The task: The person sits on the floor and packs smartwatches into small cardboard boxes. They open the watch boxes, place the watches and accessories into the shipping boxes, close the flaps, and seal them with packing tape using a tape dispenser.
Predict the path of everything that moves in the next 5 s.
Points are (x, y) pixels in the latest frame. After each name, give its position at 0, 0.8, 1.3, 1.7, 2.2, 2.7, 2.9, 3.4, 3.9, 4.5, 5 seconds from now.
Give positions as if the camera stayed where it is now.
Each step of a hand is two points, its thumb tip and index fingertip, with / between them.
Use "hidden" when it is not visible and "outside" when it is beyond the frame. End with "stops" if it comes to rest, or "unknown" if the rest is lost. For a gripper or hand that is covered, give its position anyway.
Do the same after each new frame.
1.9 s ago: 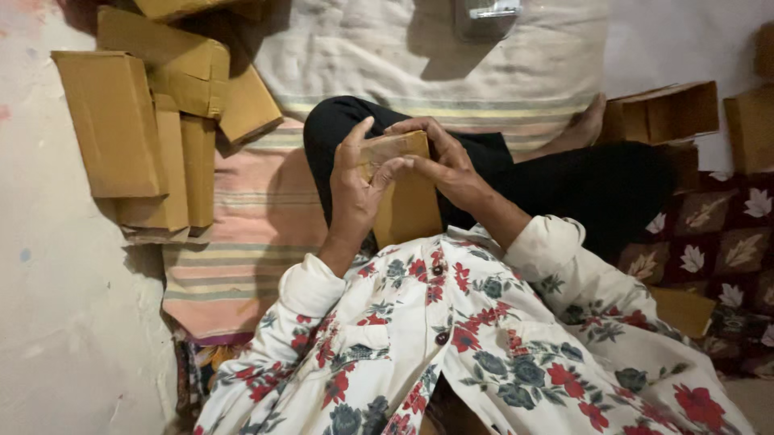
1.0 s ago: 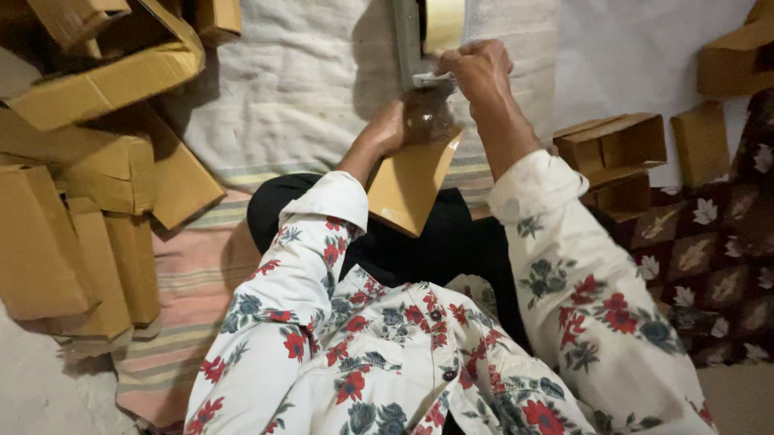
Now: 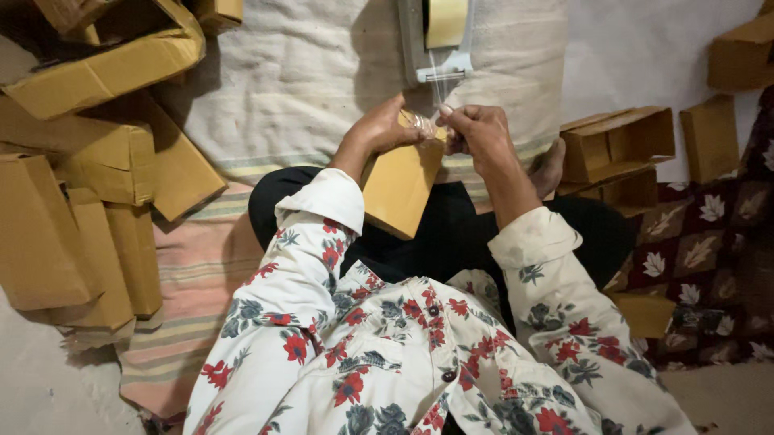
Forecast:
small taped cardboard box: (404, 179) (338, 228) (347, 238) (362, 237) (341, 243) (352, 282) (345, 280) (355, 224) (332, 212) (340, 104) (347, 79)
strip of clear tape: (438, 97) (328, 189) (351, 223) (359, 219) (321, 227) (320, 263) hidden hidden hidden hidden hidden
left hand: (423, 138)/(415, 100) (346, 207)/(252, 176) (357, 245)/(287, 231) (355, 266)/(351, 218) (322, 285)/(304, 227) (326, 286)/(305, 239) (329, 251)/(302, 237) (309, 207)/(248, 181) (276, 193)/(260, 197) (316, 79)/(289, 66) (342, 59)/(311, 42)
right hand: (447, 108)/(444, 124) (438, 195)/(440, 212) (365, 230)/(380, 255) (363, 228)/(380, 247) (377, 252)/(418, 252) (321, 272)/(332, 198) (319, 281)/(337, 237) (397, 149)/(405, 157) (284, 205)/(299, 179) (344, 53)/(378, 40) (350, 52)/(371, 21)

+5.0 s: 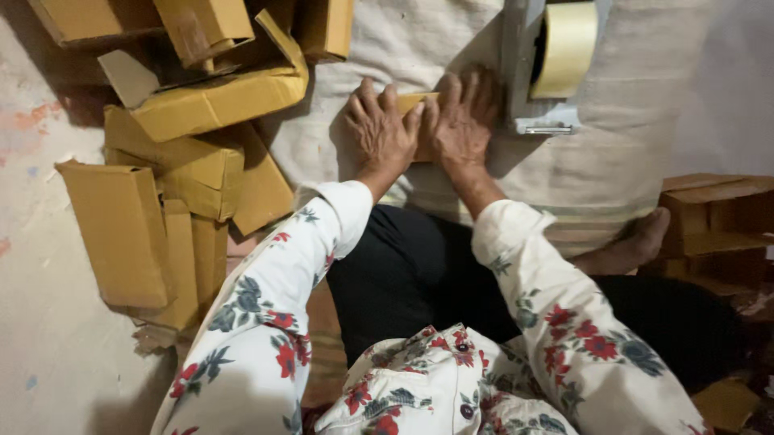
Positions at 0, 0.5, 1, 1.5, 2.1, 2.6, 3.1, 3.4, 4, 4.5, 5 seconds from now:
small taped cardboard box: (420, 123) (419, 120) (402, 127) (412, 126) (403, 158) (400, 121) (398, 106) (407, 113) (407, 116) (400, 112) (412, 108)
left hand: (418, 104)/(390, 84) (415, 96)/(391, 84) (408, 165)/(394, 85) (407, 166)/(403, 83) (404, 130)/(396, 92) (401, 157)/(410, 77) (408, 132)/(399, 61) (414, 123)/(402, 69) (404, 102)/(387, 83) (399, 163)/(390, 81) (390, 144)/(391, 86)
right hand: (427, 98)/(454, 71) (424, 96)/(452, 93) (382, 144)/(402, 87) (416, 162)/(430, 78) (412, 95)/(439, 104) (409, 104)/(431, 71) (387, 129)/(414, 66) (426, 105)/(450, 62) (415, 95)/(438, 86) (408, 165)/(412, 90) (427, 142)/(441, 81)

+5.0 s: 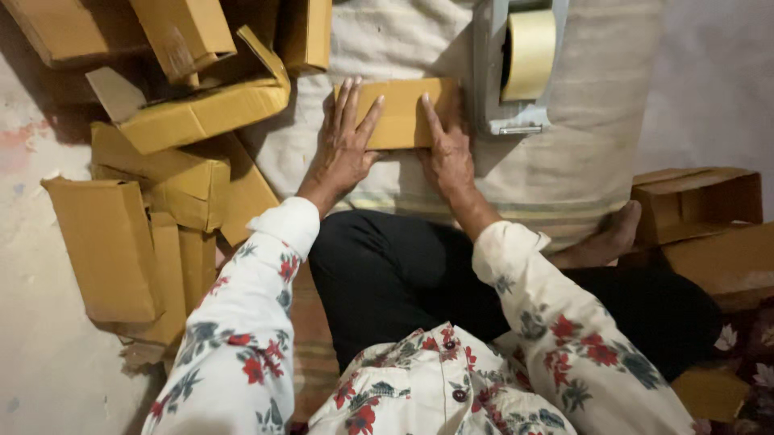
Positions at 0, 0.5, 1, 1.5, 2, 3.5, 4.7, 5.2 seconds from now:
small taped cardboard box: (397, 114) (399, 123) (396, 124) (418, 207) (586, 178) (763, 163) stops
long cardboard box with taped ends: (184, 34) (184, 34) (184, 34) (184, 34) (184, 34) (171, 48) (582, 153) (563, 159)
left hand: (381, 151)/(378, 95) (392, 104)/(380, 85) (385, 172)/(386, 88) (385, 248)/(329, 198) (384, 321)/(374, 276) (193, 46)/(99, 53) (501, 233)/(471, 175) unknown
right hand: (416, 148)/(426, 89) (406, 96)/(415, 85) (415, 159)/(445, 118) (484, 220)/(473, 212) (642, 251)/(622, 239) (465, 245)/(446, 257) (592, 184)/(602, 170) (489, 211)/(490, 215)

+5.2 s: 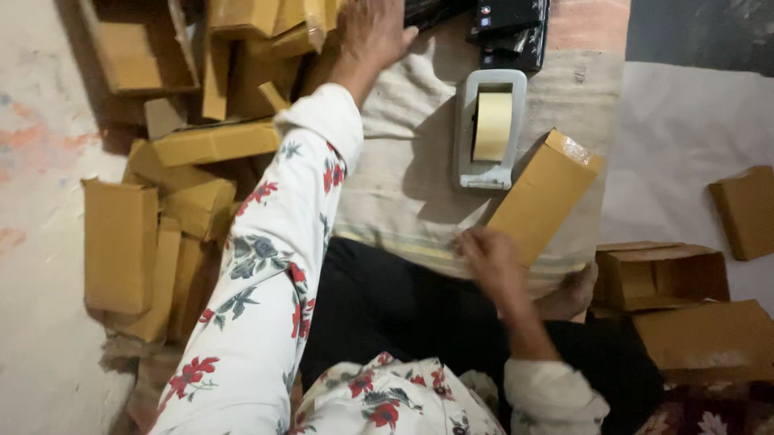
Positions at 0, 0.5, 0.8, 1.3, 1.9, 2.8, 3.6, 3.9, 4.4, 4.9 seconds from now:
black smartwatch box lid: (410, 39) (428, 27) (374, 202) (377, 229) (308, 198) (333, 164) stops
white tray with smartwatch and accessories: hidden hidden (387, 206) (378, 258) (418, 260) (408, 275) (404, 277) (432, 248) (419, 249) (414, 244)
right hand: (461, 239)/(463, 244) (423, 247)/(431, 230) (416, 244)/(423, 209) (392, 251)/(368, 236) (447, 263)/(423, 247) (417, 281)/(413, 261) (413, 274)/(410, 262) (444, 248)/(440, 235) (413, 273)/(418, 257) (466, 252)/(468, 241)

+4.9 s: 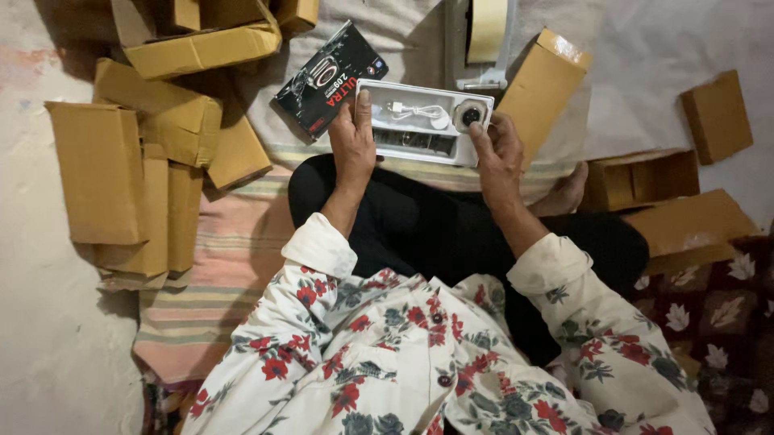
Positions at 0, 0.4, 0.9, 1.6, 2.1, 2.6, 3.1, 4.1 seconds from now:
white tray with smartwatch and accessories: (423, 123) (438, 116) (442, 101) (452, 101) (455, 106) (457, 97) (443, 111) (444, 101)
left hand: (366, 92)/(367, 104) (381, 84)/(379, 107) (382, 81)/(386, 93) (442, 122)/(392, 86) (447, 124)/(395, 87) (418, 106)/(395, 71) (446, 112)/(386, 62) (423, 96)/(383, 59)
right hand: (477, 126)/(478, 119) (501, 105)/(488, 120) (494, 101)/(486, 106) (464, 123)/(498, 107) (460, 126)/(499, 112) (482, 121)/(497, 105) (473, 138)/(479, 111) (477, 124)/(478, 110)

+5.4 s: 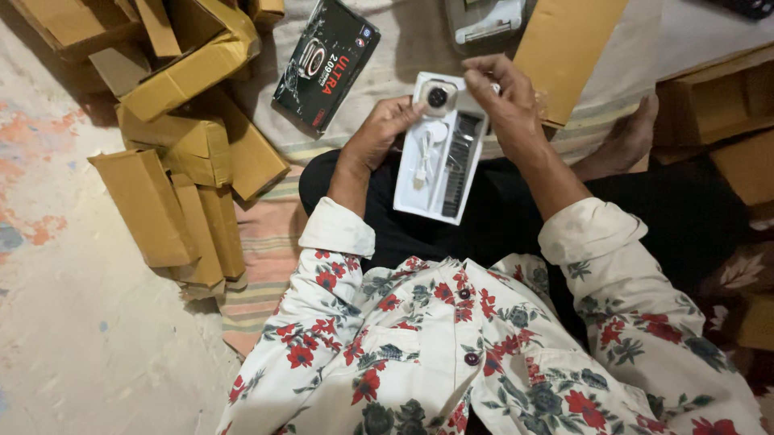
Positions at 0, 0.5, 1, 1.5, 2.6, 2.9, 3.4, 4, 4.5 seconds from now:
black smartwatch box lid: (327, 66) (327, 66) (327, 66) (327, 66) (329, 58) (405, 62) (438, 80) (372, 50) (363, 57)
white tray with smartwatch and accessories: (440, 147) (395, 83) (405, 85) (423, 101) (438, 83) (445, 84) (448, 98) hidden hidden
left hand: (418, 101)/(435, 107) (343, 67)/(360, 55) (351, 68)/(371, 59) (380, 74)/(405, 74) (359, 63)/(293, 23) (422, 72)/(372, 26) (488, 106)/(415, 37) (407, 84)/(351, 6) (402, 81)/(341, 19)
right hand: (468, 79)/(466, 74) (433, 137)/(433, 129) (443, 108)/(433, 108) (454, 100)/(437, 93) (464, 91)/(453, 87) (460, 92)/(448, 79) (463, 96)/(440, 85) (454, 103)/(428, 111) (461, 95)/(459, 102)

